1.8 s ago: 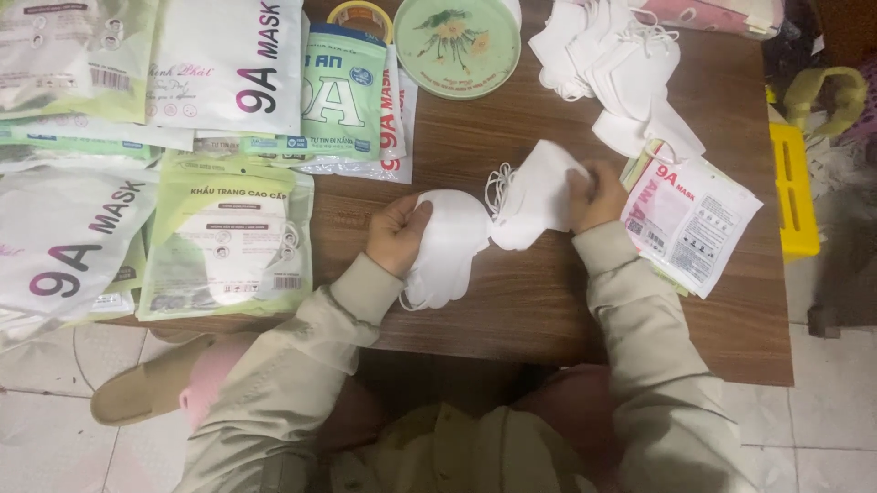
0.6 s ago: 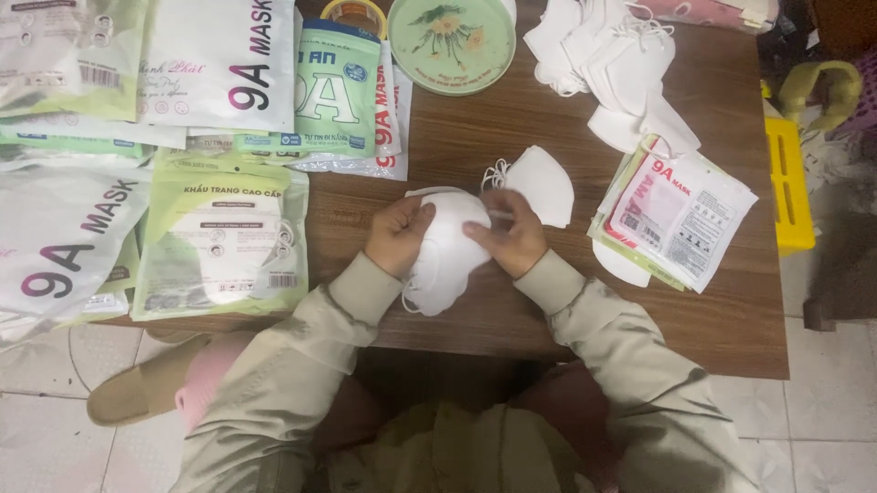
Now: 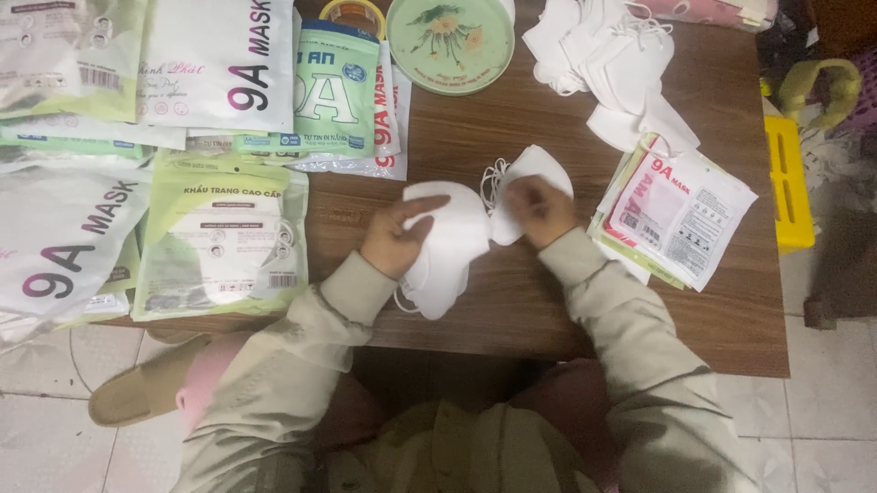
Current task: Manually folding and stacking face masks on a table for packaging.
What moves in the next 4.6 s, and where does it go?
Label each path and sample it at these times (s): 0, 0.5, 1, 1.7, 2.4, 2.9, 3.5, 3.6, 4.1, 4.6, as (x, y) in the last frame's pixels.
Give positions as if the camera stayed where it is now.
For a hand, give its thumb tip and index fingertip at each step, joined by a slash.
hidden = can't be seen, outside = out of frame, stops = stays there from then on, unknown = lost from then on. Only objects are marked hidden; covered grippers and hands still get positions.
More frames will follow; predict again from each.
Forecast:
stack of white face masks: (447, 236) (438, 225) (441, 230) (444, 234) (444, 235) (435, 251) (445, 237) (445, 237) (444, 238) (429, 239)
white folded face mask: (529, 185) (525, 194) (524, 194) (527, 194) (532, 185) (459, 261) hidden hidden hidden hidden
white folded face mask: hidden hidden hidden hidden hidden (537, 183) (527, 193) (529, 195) (530, 196) (490, 234)
left hand: (431, 216)/(445, 200) (416, 202)/(426, 183) (422, 208)/(434, 191) (425, 212)/(437, 195) (422, 212)/(436, 197) (458, 215)/(454, 211) (427, 199)/(435, 199) (426, 200)/(436, 201) (421, 200)/(432, 205) (414, 199)/(423, 203)
right hand: (508, 191)/(511, 183) (538, 194)/(566, 165) (535, 192)/(564, 170) (543, 194)/(557, 181) (567, 167)/(573, 161) (475, 224)/(477, 212) (545, 191)/(572, 164) (543, 190)/(571, 162) (548, 187)/(562, 167) (514, 199)/(515, 192)

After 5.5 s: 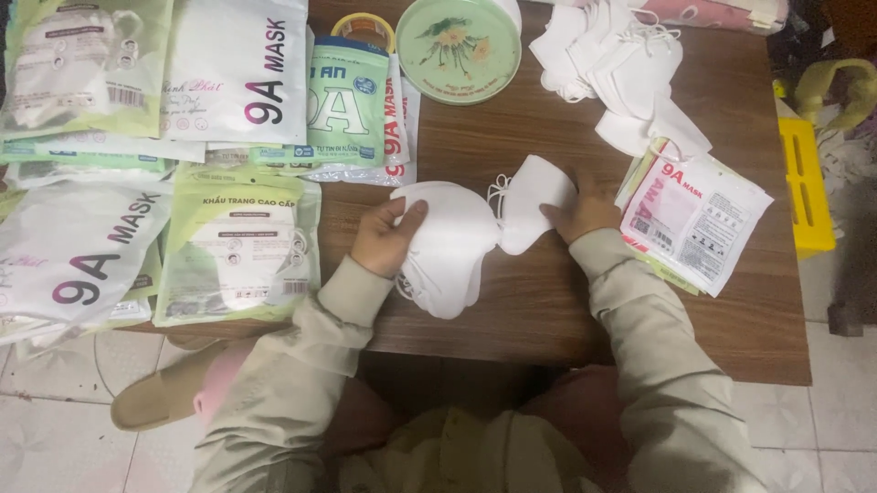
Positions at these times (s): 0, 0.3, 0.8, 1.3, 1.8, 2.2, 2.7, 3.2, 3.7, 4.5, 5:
stack of white face masks: (449, 240) (457, 254) (452, 245) (441, 244) (450, 257) (446, 242) (449, 244) (440, 261) (454, 253) (446, 244) (441, 264)
white folded face mask: (533, 201) (536, 200) (536, 194) (503, 242) (464, 250) hidden hidden hidden hidden hidden hidden
white folded face mask: hidden hidden hidden (540, 183) (540, 183) (531, 204) (547, 189) (488, 244) hidden hidden hidden
white folded face mask: hidden hidden hidden hidden hidden hidden hidden (544, 182) (534, 202) (545, 187) (470, 254)
left hand: (428, 197)/(434, 198) (442, 212)/(449, 213) (440, 204)/(441, 200) (426, 200)/(435, 202) (440, 208)/(454, 216) (409, 199)/(406, 191) (428, 222)/(425, 194) (436, 203)/(438, 201) (425, 208)/(430, 207) (410, 194)/(421, 195) (438, 207)/(448, 206)
right hand: (544, 207)/(579, 175) (547, 204)/(579, 171) (567, 183)/(577, 176) (525, 203)/(529, 192) (496, 217)/(500, 209) (547, 210)/(575, 182) (581, 174)/(589, 169) (508, 204)/(510, 195) (561, 193)/(572, 183) (550, 176)/(561, 156) (482, 229)/(492, 230)

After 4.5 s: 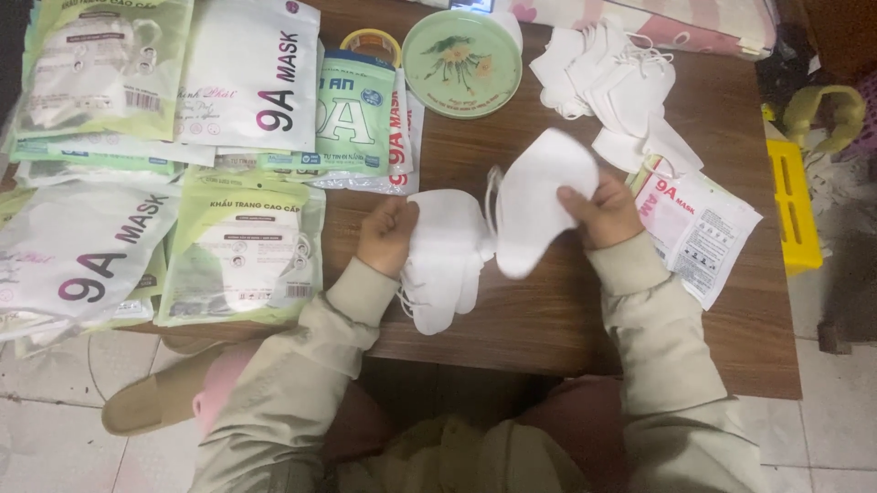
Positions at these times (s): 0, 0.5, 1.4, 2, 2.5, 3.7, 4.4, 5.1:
stack of white face masks: (445, 252) (440, 270) (385, 207) (438, 239) (438, 232) (450, 240) stops
pile of white face masks: hidden hidden (457, 245) (505, 237) (546, 226) stops
white folded face mask: (543, 199) (469, 261) hidden hidden hidden hidden hidden hidden
left hand: (412, 203)/(423, 204) (439, 216)/(448, 215) (328, 169)/(335, 172) (418, 197)/(425, 194) (422, 201)/(428, 197) (434, 206)/(440, 204) stops
right hand: (548, 188)/(558, 169) (481, 238)/(490, 239) (447, 272)/(447, 254) (532, 221)/(553, 185) (553, 199)/(565, 188) (535, 207)/(543, 193) (532, 219)/(555, 202) (541, 221)/(560, 194)

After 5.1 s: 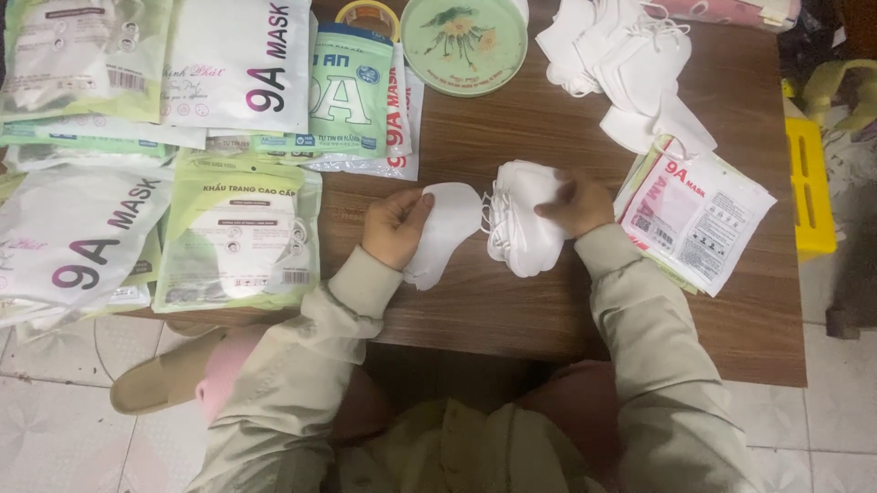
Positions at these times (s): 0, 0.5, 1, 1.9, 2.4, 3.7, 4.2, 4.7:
stack of white face masks: (443, 229) (443, 230) (435, 222) (449, 247) (458, 246) (444, 231) (436, 223) (436, 214)
white folded face mask: hidden (533, 209) (527, 208) (462, 244) (470, 245) hidden hidden hidden
white folded face mask: hidden hidden hidden hidden hidden (534, 212) (504, 237) hidden
left hand: (427, 190)/(433, 191) (428, 192)/(434, 192) (420, 188)/(426, 183) (450, 204)/(453, 199) (458, 228)/(468, 195) (445, 206)/(443, 190) (444, 198)/(435, 188) (432, 198)/(427, 192)
right hand: (540, 205)/(560, 176) (538, 206)/(561, 172) (550, 174)/(550, 165) (484, 209)/(488, 199) (478, 216)/(483, 212) (533, 206)/(561, 181) (512, 202)/(518, 191) (525, 196)/(533, 183)

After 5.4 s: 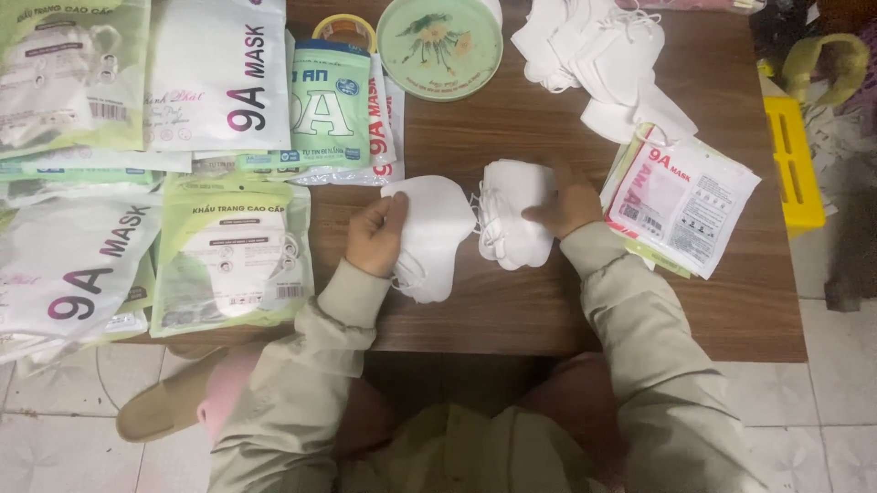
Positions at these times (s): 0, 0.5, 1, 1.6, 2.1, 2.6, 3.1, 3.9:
stack of white face masks: (432, 233) (430, 233) (417, 222) (429, 251) (433, 236) (434, 236) (422, 227) (433, 234)
white folded face mask: hidden hidden (504, 212) (456, 256) hidden hidden hidden hidden
white folded face mask: hidden hidden hidden hidden hidden (516, 209) (499, 221) hidden
left hand: (396, 199)/(409, 206) (402, 200)/(411, 200) (399, 195)/(402, 195) (435, 214)/(442, 214) (411, 206)/(419, 205) (411, 207)/(417, 208) (401, 199)/(406, 201) (413, 205)/(418, 203)
right hand: (522, 207)/(551, 161) (526, 210)/(552, 162) (529, 180)/(533, 173) (478, 216)/(480, 213) (519, 206)/(541, 166) (532, 201)/(546, 168) (526, 176)/(527, 168) (513, 187)/(512, 182)

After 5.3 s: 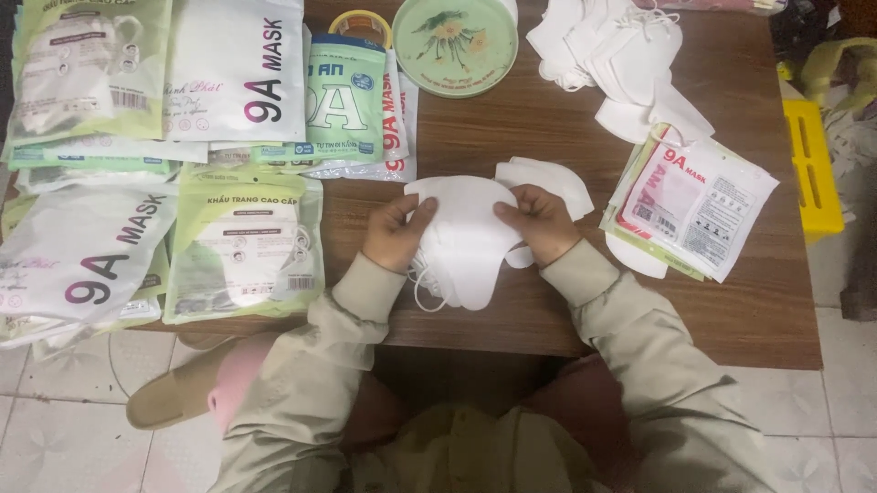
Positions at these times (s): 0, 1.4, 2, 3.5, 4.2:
white folded face mask: hidden (521, 208) (476, 242) hidden hidden
white folded face mask: hidden hidden hidden (531, 206) (470, 245)
right hand: (497, 205)/(500, 204) (544, 196)/(551, 173) (503, 207)/(505, 205) (540, 199)/(555, 173) (489, 219)/(494, 214)

